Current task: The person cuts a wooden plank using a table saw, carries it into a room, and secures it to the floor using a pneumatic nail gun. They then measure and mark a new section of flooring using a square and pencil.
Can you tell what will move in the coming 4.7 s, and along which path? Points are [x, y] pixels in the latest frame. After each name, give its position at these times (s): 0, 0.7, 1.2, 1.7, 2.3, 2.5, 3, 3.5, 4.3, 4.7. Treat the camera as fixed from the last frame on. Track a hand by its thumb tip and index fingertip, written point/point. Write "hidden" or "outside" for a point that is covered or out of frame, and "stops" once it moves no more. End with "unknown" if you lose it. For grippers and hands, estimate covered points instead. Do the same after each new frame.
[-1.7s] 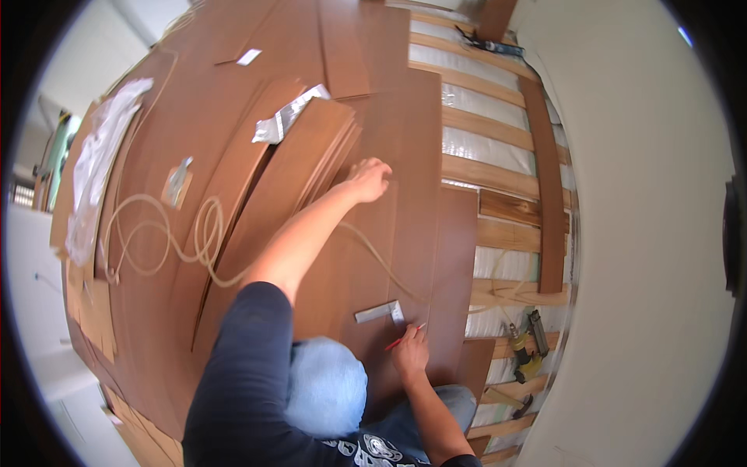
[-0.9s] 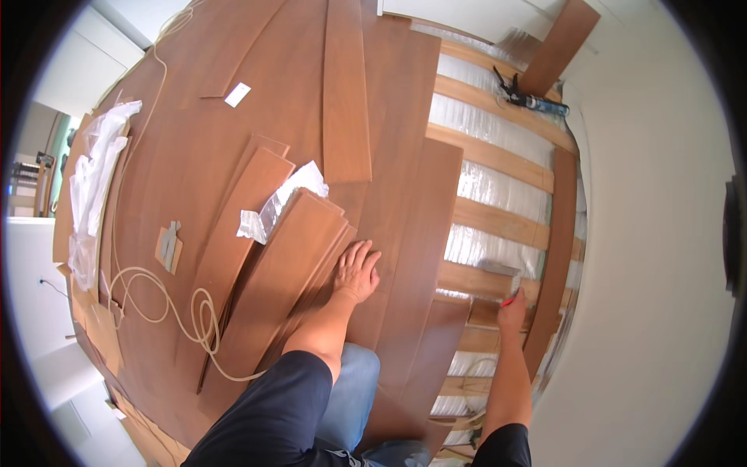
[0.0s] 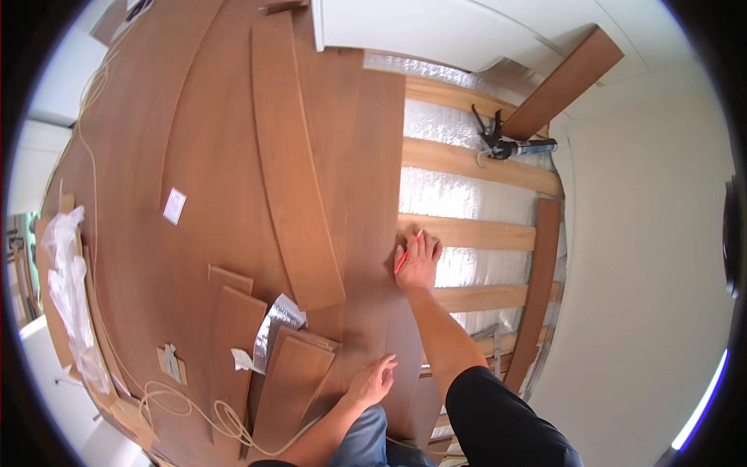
red pencil: [407, 253] [421, 262] [419, 262] [419, 257] [370, 121] [336, 77] [341, 82] [340, 88] [346, 85] [350, 94]
left hand: [387, 372]/[390, 360] [250, 184]/[227, 176] [249, 186]/[226, 176] [248, 185]/[225, 177] [250, 189]/[228, 177] [252, 187]/[229, 175] [256, 196]/[233, 183] [223, 111]/[215, 96] [229, 86]/[226, 68] [230, 89]/[225, 72]
right hand: [407, 249]/[416, 237] [412, 254]/[421, 240] [410, 254]/[420, 241] [408, 250]/[418, 240] [362, 117]/[363, 98] [328, 74]/[323, 63] [334, 84]/[329, 72] [335, 90]/[329, 78] [341, 87]/[338, 79] [347, 97]/[343, 86]

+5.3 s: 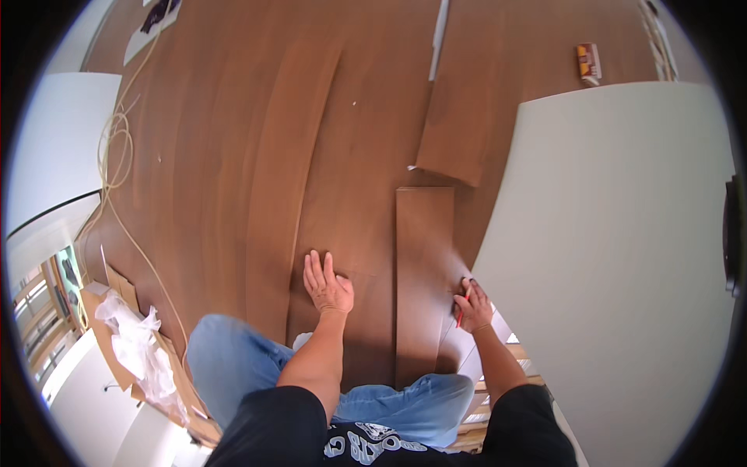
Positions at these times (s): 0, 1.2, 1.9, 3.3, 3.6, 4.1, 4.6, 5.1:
red pencil: [463, 308] [452, 304] [394, 441] [434, 389] [451, 434] outside [459, 429] [475, 406]
long brown floor plank: [424, 280] [424, 280] [407, 297] outside outside outside [481, 367] [482, 351]
left hand: [341, 276]/[328, 253] [468, 218]/[478, 193] [410, 326]/[436, 309] outside outside outside [509, 349]/[489, 348] [515, 325]/[490, 327]
right hand: [456, 306]/[455, 299] [443, 311]/[456, 300] [402, 442]/[410, 439] [432, 387]/[436, 387] [460, 436]/[466, 433] outside [467, 422]/[466, 422] [480, 399]/[478, 399]

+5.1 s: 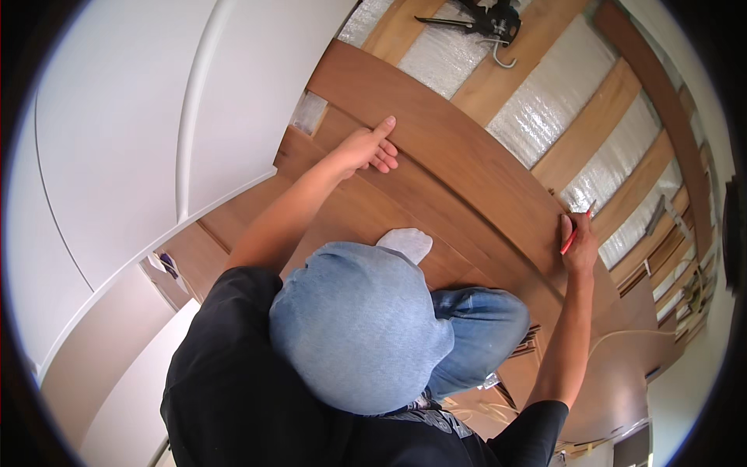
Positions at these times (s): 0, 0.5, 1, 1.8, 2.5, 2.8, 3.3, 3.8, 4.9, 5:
red pencil: [574, 233] [570, 232] [574, 315] [572, 314] [571, 312] [570, 306] [573, 308] [583, 320] [560, 230] [560, 230]
long brown floor plank: [469, 169] [491, 188] [484, 186] [492, 193] [521, 218] [520, 215] [509, 199] [513, 205] [508, 201] [508, 201]
left hand: [394, 119]/[391, 155] [436, 182]/[457, 142] [427, 179]/[473, 138] [427, 176]/[469, 140] [424, 172]/[469, 136] [423, 170]/[468, 133] [460, 206]/[509, 172] [475, 210]/[520, 189] stops
right hand: [566, 218]/[571, 219] [563, 218]/[566, 218] [583, 302]/[584, 304] [578, 304]/[582, 306] [577, 301]/[583, 307] [576, 297]/[583, 302] [578, 299]/[584, 304] [589, 302]/[595, 302] [551, 212]/[553, 209] [551, 213]/[553, 210]

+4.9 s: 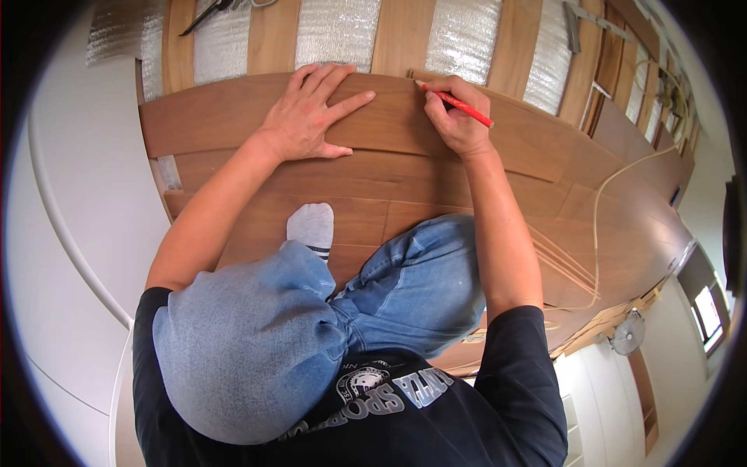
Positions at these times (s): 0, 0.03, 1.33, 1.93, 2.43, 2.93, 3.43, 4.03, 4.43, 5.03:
red pencil: [456, 104] [456, 104] [572, 73] [479, 199] [478, 188] [445, 122] [436, 122] [422, 126] [494, 215] [531, 183]
metal try square: [581, 15] [581, 15] [565, 17] [413, 119] [403, 112] [400, 106] [405, 103] [406, 103] [404, 105] [401, 11]
left hand: [344, 146]/[373, 93] [344, 146]/[373, 93] [348, 151]/[365, 95] [355, 167]/[367, 150] [358, 169]/[375, 142] [366, 166]/[396, 124] [370, 169]/[400, 125] [371, 167]/[399, 125] [368, 160]/[396, 122] [319, 57]/[343, 35]
right hand: [432, 92]/[431, 87] [432, 93]/[431, 88] [552, 43]/[564, 38] [467, 184]/[480, 164] [465, 165]/[475, 148] [437, 117]/[439, 107] [429, 122]/[434, 105] [419, 127]/[421, 110] [486, 206]/[491, 184] [490, 178]/[522, 171]

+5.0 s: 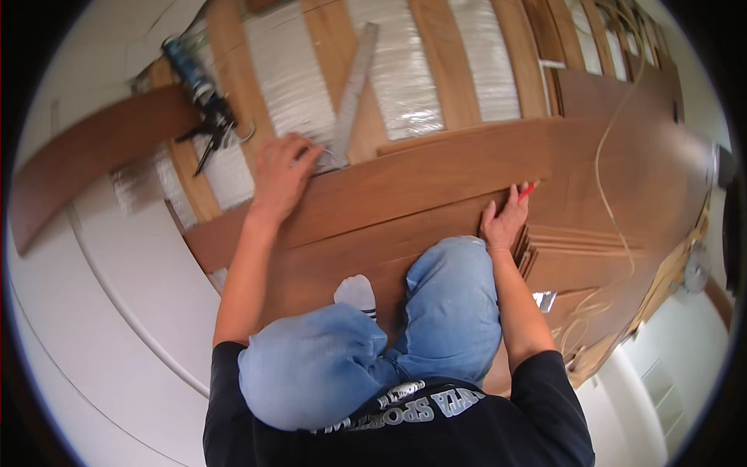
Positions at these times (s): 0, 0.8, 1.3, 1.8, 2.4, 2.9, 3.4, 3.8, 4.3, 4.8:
red pencil: [528, 190] [403, 388] outside outside outside outside outside outside outside outside
metal try square: [349, 109] [515, 293] hidden hidden hidden hidden hidden hidden hidden hidden
left hand: [310, 168]/[318, 146] [343, 453]/[342, 438] outside outside outside outside outside outside/[544, 463] outside outside
right hand: [492, 202]/[515, 184] [367, 418]/[387, 393] outside outside outside outside outside outside outside outside

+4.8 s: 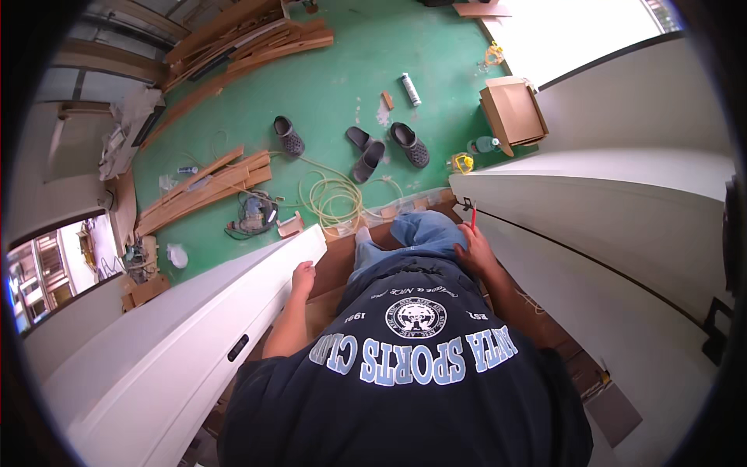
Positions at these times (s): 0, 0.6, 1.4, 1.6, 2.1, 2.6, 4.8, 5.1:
red pencil: [473, 221] [494, 122] [541, 147] [534, 130] [477, 119] [508, 124] hidden hidden
brown cardboard box: [514, 113] [514, 113] [509, 108] [497, 90] [451, 79] [458, 73] [489, 94] [489, 94]
left hand: [314, 268]/[312, 261] [412, 126]/[412, 123] [494, 92]/[488, 96] [467, 80]/[465, 86] [410, 66]/[406, 67] [388, 44]/[392, 47] [350, 217]/[346, 218] [327, 299]/[323, 296]
right hand: [456, 245]/[461, 225] [474, 118]/[481, 120] [530, 141]/[539, 142] [520, 123]/[526, 123] [466, 112]/[473, 113] [497, 118]/[503, 117] unknown

